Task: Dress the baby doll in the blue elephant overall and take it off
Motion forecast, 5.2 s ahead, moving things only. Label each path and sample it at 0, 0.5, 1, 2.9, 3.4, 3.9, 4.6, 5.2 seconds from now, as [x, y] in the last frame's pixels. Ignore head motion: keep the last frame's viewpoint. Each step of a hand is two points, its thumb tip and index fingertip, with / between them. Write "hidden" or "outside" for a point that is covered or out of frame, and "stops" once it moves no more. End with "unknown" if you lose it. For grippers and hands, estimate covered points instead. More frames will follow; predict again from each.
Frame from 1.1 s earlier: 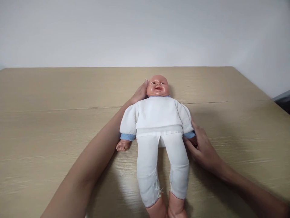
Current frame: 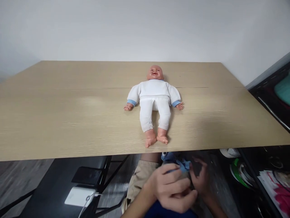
blue elephant overall: [177, 162] [173, 159] [175, 179] [159, 110] [159, 103] [164, 90] [155, 130] [156, 135]
left hand: [191, 196]/[193, 195] [175, 168]/[177, 162] [175, 189]/[172, 159] [135, 110]/[132, 107] [135, 107]/[137, 106] unknown
right hand: [191, 166]/[194, 158] [178, 164]/[178, 156] [180, 177]/[176, 179] [161, 107]/[164, 106] unknown

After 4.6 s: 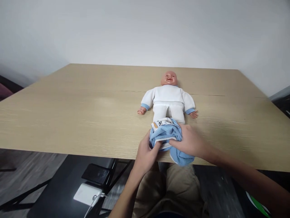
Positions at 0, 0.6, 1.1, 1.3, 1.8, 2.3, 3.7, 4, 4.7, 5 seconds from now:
blue elephant overall: [168, 137] [168, 143] [167, 146] [168, 146] [166, 127] [170, 121] [176, 127] [177, 127] stops
left hand: [162, 137]/[162, 133] [158, 143]/[158, 139] [157, 149]/[157, 149] [157, 151]/[156, 143] [154, 129]/[154, 127] [159, 128]/[161, 119] [183, 121]/[181, 116] [177, 128]/[180, 124] [179, 125]/[184, 125] [167, 137]/[179, 132]
right hand: [170, 140]/[167, 132] [169, 142]/[170, 135] [167, 147]/[166, 135] [166, 150]/[167, 136] [168, 134]/[170, 128] [173, 128]/[173, 115] [191, 127]/[184, 127] [188, 114]/[180, 115] [192, 128]/[183, 128] [192, 126]/[187, 126]

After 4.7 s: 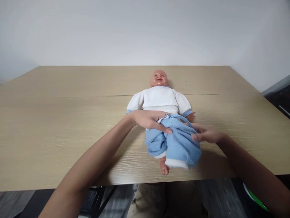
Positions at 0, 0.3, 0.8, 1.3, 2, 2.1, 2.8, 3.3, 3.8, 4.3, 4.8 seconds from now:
blue elephant overall: [174, 139] [173, 139] [173, 136] [171, 130] [177, 154] [177, 155] [177, 154] [175, 143] [170, 140] [168, 128] [160, 128]
left hand: [174, 138]/[180, 135] [159, 158]/[174, 146] [166, 152]/[178, 143] [169, 145]/[173, 135] [172, 153]/[178, 138] [173, 154]/[178, 136] [174, 160]/[178, 138] [173, 153]/[178, 138] [159, 145]/[156, 133] [154, 122]/[150, 119] [146, 112]/[140, 113]
right hand: [190, 140]/[179, 138] [189, 137]/[183, 135] [194, 147]/[182, 144] [180, 125]/[178, 122] [187, 166]/[189, 163] [188, 165]/[190, 163] [187, 161]/[187, 155] [186, 150]/[190, 136] [186, 148]/[187, 142] [178, 111]/[179, 114] [177, 115]/[175, 115]

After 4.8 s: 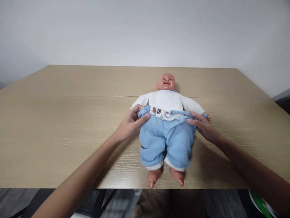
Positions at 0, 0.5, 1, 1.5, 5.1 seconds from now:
left hand: [153, 114]/[146, 115] [155, 108]/[154, 110] [150, 111]/[155, 111] [146, 126]/[149, 119] [151, 115]/[148, 113]
right hand: [184, 118]/[182, 118] [179, 112]/[179, 112] [184, 109]/[175, 107] [186, 131]/[181, 122] unknown

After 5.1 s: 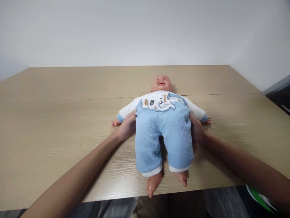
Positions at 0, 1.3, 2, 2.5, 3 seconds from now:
left hand: [142, 118]/[140, 116] [142, 107]/[145, 107] [137, 107]/[138, 109] [135, 109]/[136, 107] [137, 112]/[139, 112]

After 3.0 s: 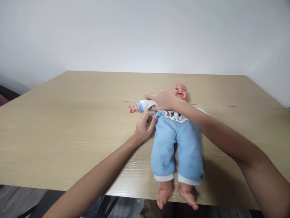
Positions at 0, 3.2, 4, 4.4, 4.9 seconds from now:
left hand: [156, 117]/[157, 117] [165, 96]/[166, 96] [164, 102]/[160, 105] [163, 113]/[164, 104] [161, 106]/[160, 99]

